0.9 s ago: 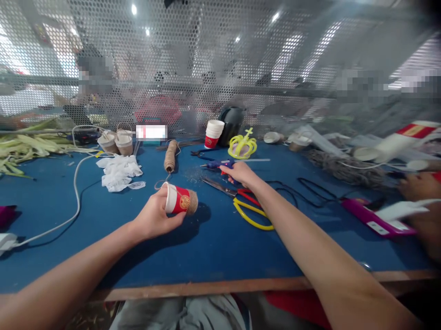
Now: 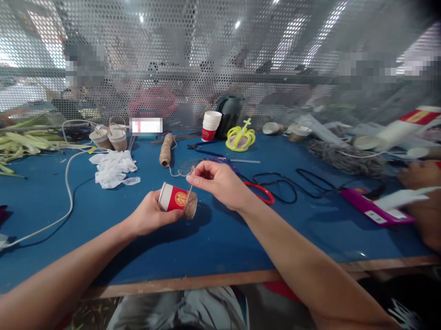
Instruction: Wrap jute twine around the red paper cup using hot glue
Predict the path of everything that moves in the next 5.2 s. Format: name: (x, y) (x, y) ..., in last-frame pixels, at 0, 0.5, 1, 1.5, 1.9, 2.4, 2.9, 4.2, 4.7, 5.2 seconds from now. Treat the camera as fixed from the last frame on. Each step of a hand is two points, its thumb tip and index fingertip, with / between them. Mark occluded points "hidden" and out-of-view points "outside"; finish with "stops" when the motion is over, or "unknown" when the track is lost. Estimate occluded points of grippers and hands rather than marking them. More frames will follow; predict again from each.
red paper cup partly wrapped in twine: (178, 201) (180, 205) (180, 205) (179, 206) (179, 206) (179, 206) (179, 206) (170, 193) (171, 188) (172, 189)
jute twine strand: (189, 188) (190, 189) (190, 187) (187, 182) (185, 182) (187, 180) (184, 182) (166, 173) stops
left hand: (186, 214)/(179, 209) (187, 220)/(180, 214) (187, 218)/(179, 214) (183, 214)/(179, 218) (179, 214)/(175, 227) (178, 216)/(182, 225) (180, 214)/(182, 223) (166, 179)/(174, 184) (168, 184)/(178, 191) (175, 183)/(180, 185)
right hand: (186, 179)/(195, 180) (187, 179)/(195, 185) (185, 184)/(195, 188) (185, 186)/(194, 192) (184, 183)/(188, 193) (187, 182)/(192, 192) (184, 184)/(190, 193) (179, 194)/(185, 191) (185, 181)/(190, 186) (188, 182)/(194, 191)

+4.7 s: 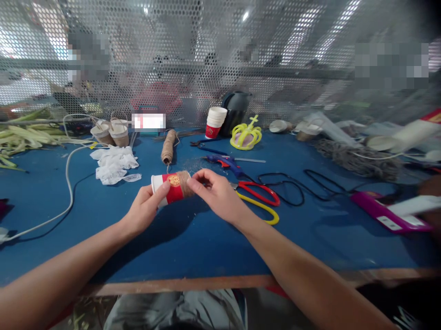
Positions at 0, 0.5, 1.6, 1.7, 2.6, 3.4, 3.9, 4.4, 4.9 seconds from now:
red paper cup partly wrapped in twine: (172, 187) (173, 188) (175, 195) (174, 195) (174, 198) (168, 190) stops
blue hot glue gun: (226, 162) (226, 162) (226, 162) (226, 162) (223, 160) (219, 176) (215, 187) stops
left hand: (170, 182)/(179, 189) (176, 182)/(181, 184) (185, 202)/(180, 201) (185, 201)/(179, 202) (182, 206)/(175, 209) (175, 198)/(169, 203) (175, 199)/(168, 203) (177, 201)/(177, 201) (176, 202)/(175, 203)
right hand: (187, 180)/(192, 185) (190, 181)/(196, 191) (177, 185)/(171, 185) (176, 183)/(171, 184) (223, 164)/(226, 162) (211, 190)/(214, 194) (209, 198)/(211, 203) (208, 203)/(207, 204) (209, 200)/(208, 205)

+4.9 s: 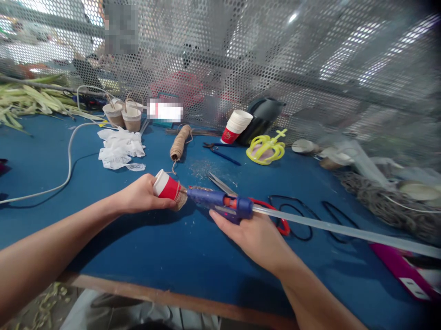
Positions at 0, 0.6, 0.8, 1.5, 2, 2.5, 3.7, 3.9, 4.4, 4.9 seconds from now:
blue hot glue gun: (222, 203) (223, 206) (223, 200) (224, 204) (223, 206) (224, 200) (224, 205) (221, 207) (222, 196) (233, 164)
right hand: (214, 212)/(211, 216) (214, 215)/(214, 220) (215, 211)/(214, 214) (214, 213)/(216, 221) (214, 215)/(211, 219) (214, 208)/(221, 222) (214, 214)/(232, 234) (213, 217)/(220, 229) (211, 205)/(227, 222) (225, 171)/(226, 175)

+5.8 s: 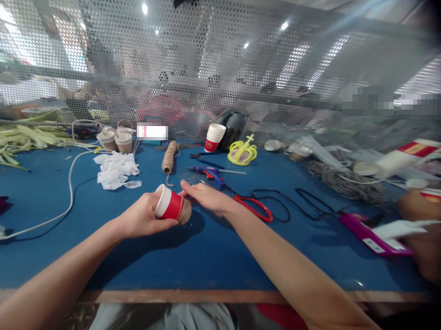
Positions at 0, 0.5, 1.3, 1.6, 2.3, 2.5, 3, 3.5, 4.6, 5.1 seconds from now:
red paper cup partly wrapped in twine: (173, 205) (178, 214) (172, 208) (171, 206) (174, 211) (174, 210) (175, 210) (174, 209) (167, 194) (167, 193)
jute twine strand: (168, 181) (168, 181) (187, 197) (188, 196) (190, 190) (190, 189) (189, 188) (189, 188) (169, 180) (169, 180)
left hand: (178, 222)/(175, 217) (181, 233)/(181, 232) (180, 223)/(171, 222) (177, 220)/(171, 219) (180, 229)/(172, 226) (180, 229)/(172, 226) (180, 230)/(173, 226) (178, 219)/(168, 224) (172, 205)/(175, 203) (169, 191)/(172, 189)
right hand: (181, 180)/(177, 201) (184, 182)/(180, 204) (187, 192)/(183, 194) (186, 191)/(186, 196) (181, 195)/(192, 199) (181, 195)/(192, 200) (180, 195)/(191, 201) (180, 193)/(190, 201) (181, 187)/(186, 196) (183, 198)/(187, 203)

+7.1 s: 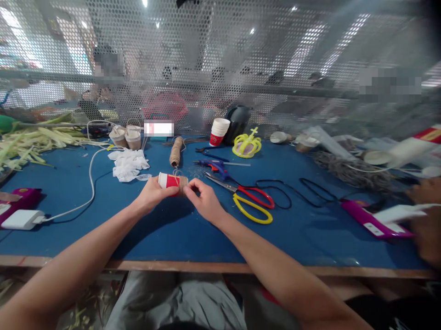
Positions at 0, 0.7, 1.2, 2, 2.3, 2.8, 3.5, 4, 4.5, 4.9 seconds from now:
blue hot glue gun: (216, 167) (216, 167) (216, 165) (217, 171) (208, 184) (206, 184) (206, 187) (205, 188) stops
right hand: (185, 188)/(189, 194) (185, 189)/(188, 195) (218, 166)/(224, 169) (209, 183)/(208, 184) (203, 194)/(209, 201) (202, 196)/(209, 206) (203, 199)/(218, 212) stops

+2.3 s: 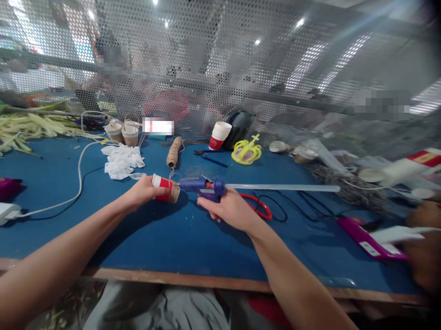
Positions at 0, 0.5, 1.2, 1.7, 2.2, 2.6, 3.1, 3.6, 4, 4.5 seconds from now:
right hand: (199, 199)/(204, 207) (198, 200)/(205, 212) (199, 204)/(213, 219) (199, 203)/(211, 217) (199, 205)/(211, 218) (200, 205)/(211, 219) (199, 202)/(211, 217) (200, 198)/(209, 212) stops

